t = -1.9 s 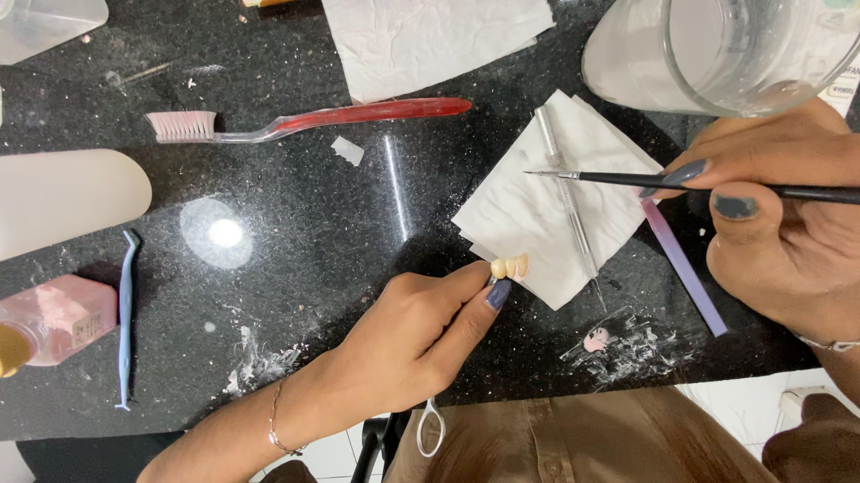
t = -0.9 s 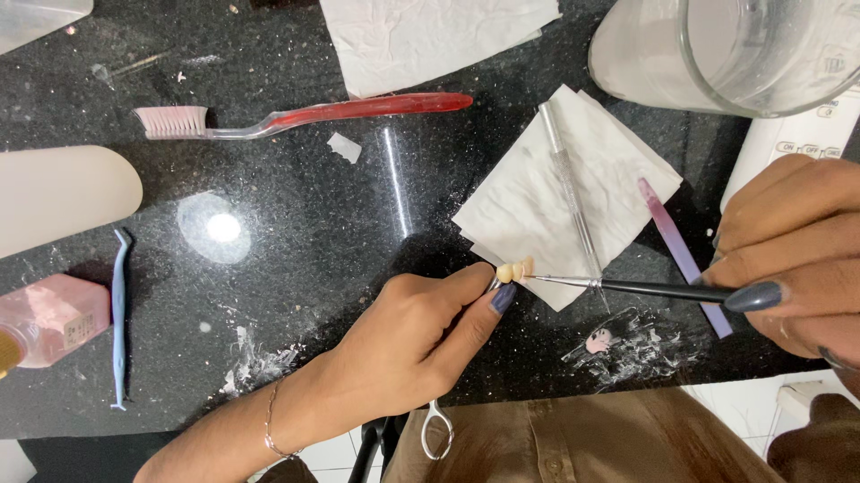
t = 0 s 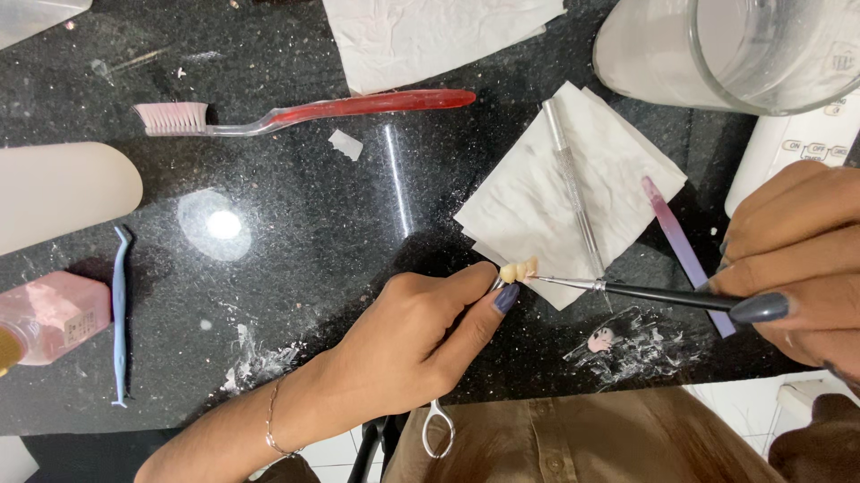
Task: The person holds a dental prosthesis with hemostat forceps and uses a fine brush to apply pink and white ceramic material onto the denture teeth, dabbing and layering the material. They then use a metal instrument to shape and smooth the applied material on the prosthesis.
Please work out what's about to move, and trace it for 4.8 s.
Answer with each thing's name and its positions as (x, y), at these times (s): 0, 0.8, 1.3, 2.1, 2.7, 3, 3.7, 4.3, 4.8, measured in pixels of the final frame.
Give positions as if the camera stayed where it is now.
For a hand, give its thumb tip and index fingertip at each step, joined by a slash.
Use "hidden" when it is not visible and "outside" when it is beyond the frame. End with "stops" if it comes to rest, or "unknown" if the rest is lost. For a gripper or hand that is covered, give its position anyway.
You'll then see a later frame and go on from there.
fine black-handled brush: (679, 298) (684, 291) (699, 280) (665, 318) stops
three-tooth dental prosthesis: (519, 271) (518, 272) (518, 268) (508, 251) stops
right hand: (728, 307)/(756, 299) (714, 291)/(745, 289) (735, 321)/(745, 292) (688, 350)/(713, 345) (698, 361)/(713, 352) (694, 365)/(711, 352) (701, 360)/(718, 351) (710, 363)/(726, 357) (701, 362)/(724, 355)

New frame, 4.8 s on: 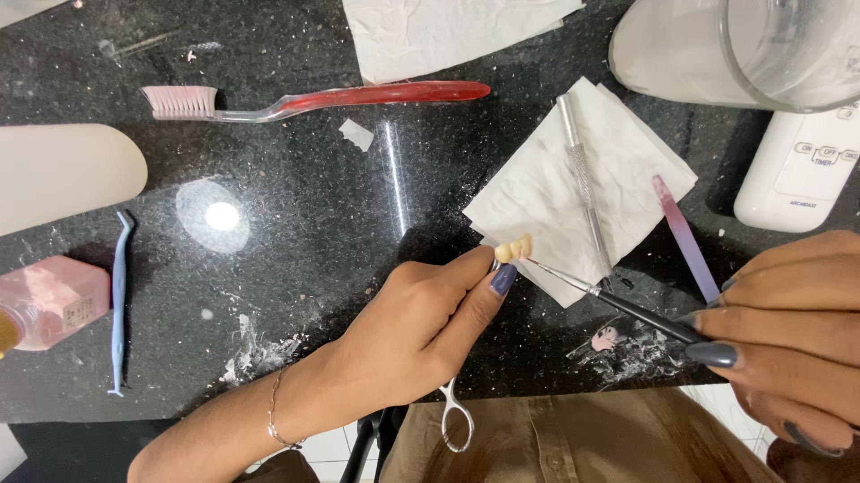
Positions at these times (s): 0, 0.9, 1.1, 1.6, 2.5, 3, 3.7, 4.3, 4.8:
right hand: (701, 366)/(724, 359) (713, 366)/(722, 355) (702, 373)/(716, 357) (718, 368)/(735, 357) (690, 378)/(701, 361) (709, 382)/(719, 358) (708, 365)/(720, 353) (720, 369)/(722, 353) (721, 363)/(732, 351)

